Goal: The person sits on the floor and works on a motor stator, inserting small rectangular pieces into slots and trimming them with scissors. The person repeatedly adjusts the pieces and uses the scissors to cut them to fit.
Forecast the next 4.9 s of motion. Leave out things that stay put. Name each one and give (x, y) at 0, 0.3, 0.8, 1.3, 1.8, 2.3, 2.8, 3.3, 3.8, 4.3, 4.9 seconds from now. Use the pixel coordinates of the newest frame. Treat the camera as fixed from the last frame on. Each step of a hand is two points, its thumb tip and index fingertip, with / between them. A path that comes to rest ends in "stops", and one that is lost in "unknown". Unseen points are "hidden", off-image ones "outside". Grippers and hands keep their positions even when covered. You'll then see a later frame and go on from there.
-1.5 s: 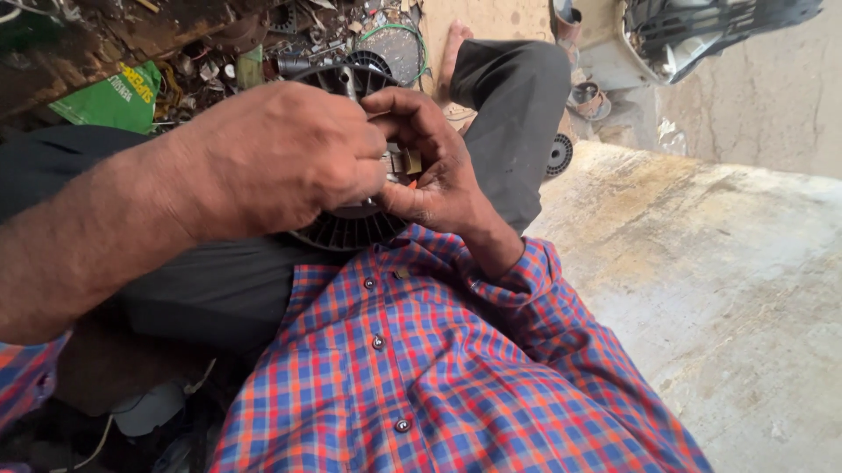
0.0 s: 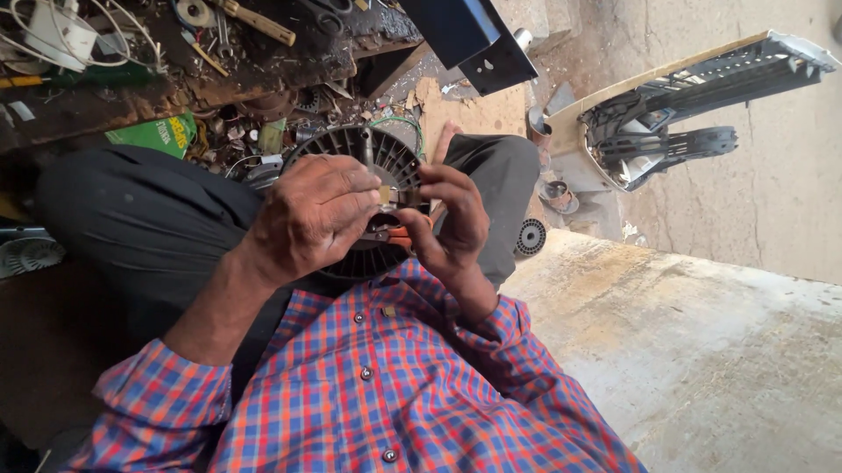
motor stator with steel shaft and paper inserts: (385, 198) (385, 198) (380, 195) (384, 197) (376, 191) (366, 198) stops
left hand: (373, 212)/(376, 198) (378, 216)/(382, 193) (379, 192)/(379, 174) (379, 182)/(382, 164) (368, 192)/(369, 156) (344, 203)/(333, 173) (347, 191)/(330, 185) (273, 103)/(250, 90) (262, 132)/(278, 135) stops
right hand: (399, 208)/(415, 192) (399, 210)/(401, 198) (384, 189)/(389, 174) (384, 177)/(384, 158) (387, 157)/(383, 139) (445, 136)/(444, 125) (410, 149)/(416, 141) (408, 153)/(414, 145) (404, 158)/(408, 151) stops

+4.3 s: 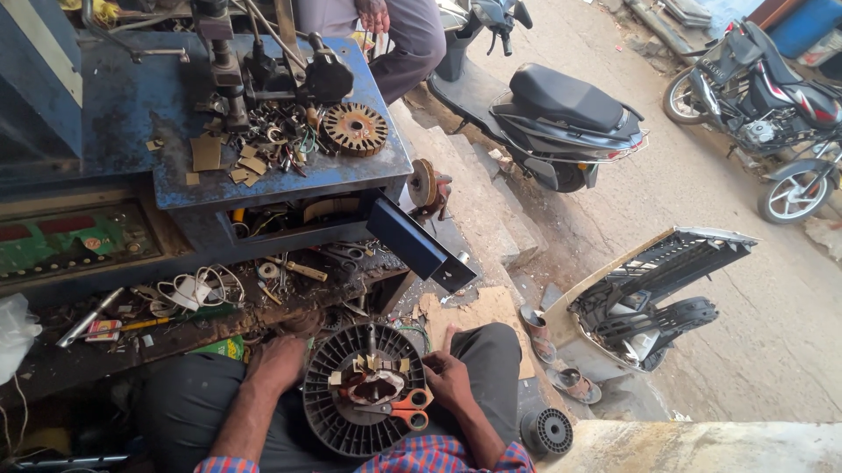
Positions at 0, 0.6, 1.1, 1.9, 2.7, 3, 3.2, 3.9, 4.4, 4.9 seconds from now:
left hand: (299, 343)/(310, 344) (300, 345)/(310, 345) (298, 346)/(309, 345) (299, 345)/(310, 344) (308, 332)/(311, 331) (319, 352)/(313, 346) (326, 365)/(314, 351) (321, 362)/(316, 351) (378, 345)/(362, 347) (376, 394)/(374, 383)
right hand: (405, 352)/(410, 348) (405, 354)/(410, 349) (405, 354)/(409, 349) (406, 356)/(411, 349) (423, 327)/(419, 326) (386, 317)/(369, 310) (372, 355)/(348, 362) (410, 362)/(403, 356) (376, 310)/(382, 303) (367, 336)/(370, 326)

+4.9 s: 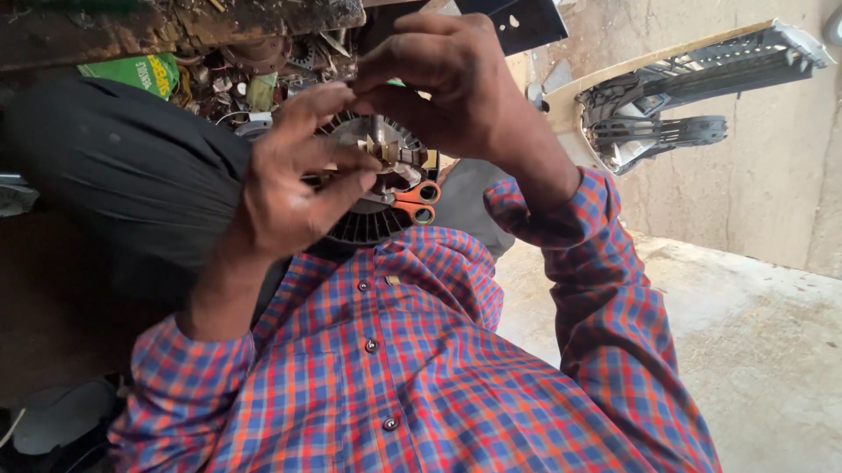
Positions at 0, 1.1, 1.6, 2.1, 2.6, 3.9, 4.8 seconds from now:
motor stator with steel shaft and paper inserts: (382, 155) (379, 156) (386, 156) (378, 151) (379, 155) (377, 210) (380, 153)
left hand: (375, 179)/(373, 165) (388, 200)/(377, 188) (386, 199)/(375, 182) (409, 124)/(397, 101) (371, 206)/(370, 196) (354, 221)/(353, 174) (369, 171)/(350, 112)
right hand: (372, 99)/(379, 85) (376, 122)/(388, 111) (392, 95)/(397, 85) (450, 118)/(453, 109) (397, 135)/(387, 128) (379, 234)/(385, 193) (379, 174)/(380, 147)

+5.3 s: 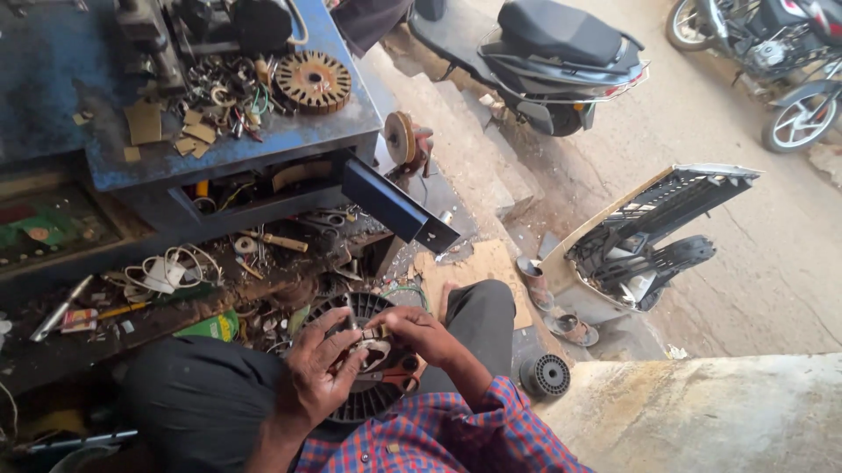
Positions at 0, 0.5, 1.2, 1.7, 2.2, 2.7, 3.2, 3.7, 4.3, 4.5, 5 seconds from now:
left hand: (363, 351)/(354, 324) (365, 344)/(363, 330) (373, 308)/(364, 304) (376, 383)/(372, 382) (376, 304)/(370, 296) (383, 314)/(374, 303) (363, 326)/(352, 328) (354, 363)/(343, 369) (355, 368)/(347, 372) (384, 311)/(372, 299) (368, 321)/(354, 323)
right hand: (380, 325)/(365, 326) (369, 327)/(355, 329) (390, 304)/(390, 298) (399, 356)/(389, 351) (421, 382)/(405, 383) (423, 317)/(415, 311) (396, 291)/(396, 284) (386, 308)/(382, 301) (391, 310)/(386, 306) (431, 317)/(412, 313) (404, 295)/(398, 284)

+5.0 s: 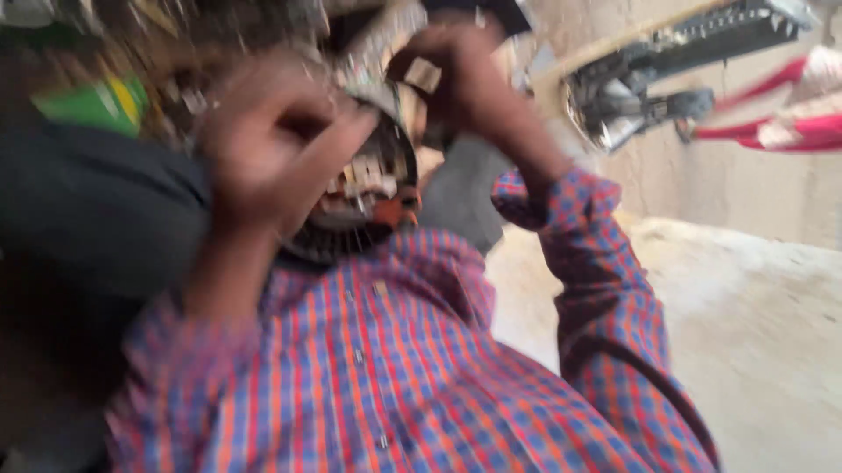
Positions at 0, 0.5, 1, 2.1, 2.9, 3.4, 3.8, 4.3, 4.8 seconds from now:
motor stator with steel shaft and paper inserts: (355, 177) (354, 170) (347, 177) (350, 177) (341, 177) (373, 171) (352, 165) (352, 163) (343, 173)
left hand: (358, 140)/(335, 137) (338, 197)/(320, 200) (362, 196)/(353, 189) (388, 125)/(375, 110) (364, 212)/(362, 206) (342, 184)/(340, 171) (324, 171)/(321, 157) (330, 167)/(327, 151) (206, 83)/(165, 39)
right hand: (400, 104)/(395, 86) (379, 131)/(369, 114) (386, 200)/(380, 193) (422, 217)/(401, 209) (384, 202)/(358, 188) (387, 162)/(392, 144) (350, 172)/(358, 155) (353, 159)/(355, 139) (482, 132)/(499, 114)

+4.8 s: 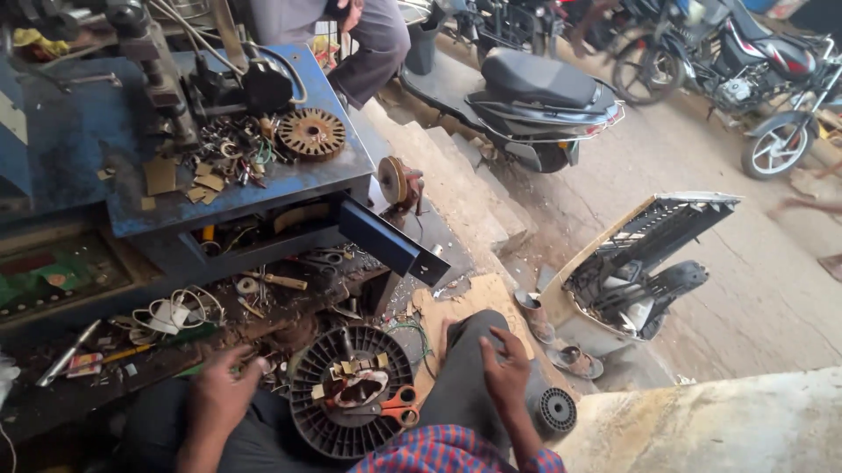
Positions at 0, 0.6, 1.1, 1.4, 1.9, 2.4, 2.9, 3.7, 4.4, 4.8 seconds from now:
left hand: (276, 344)/(258, 324) (316, 351)/(313, 351) (299, 338)/(295, 333) (370, 349)/(363, 346) (367, 423)/(365, 408) (371, 348)/(369, 338) (362, 339)/(352, 342) (373, 428)/(373, 419) (376, 421)/(370, 421) (385, 347)/(366, 343)
right hand: (475, 337)/(484, 321) (444, 345)/(455, 339) (374, 358)/(355, 359) (399, 346)/(394, 344) (380, 387)/(375, 380) (393, 437)/(378, 437) (425, 308)/(420, 306) (376, 373)/(367, 368) (357, 356)/(354, 352) (418, 282)/(426, 279)

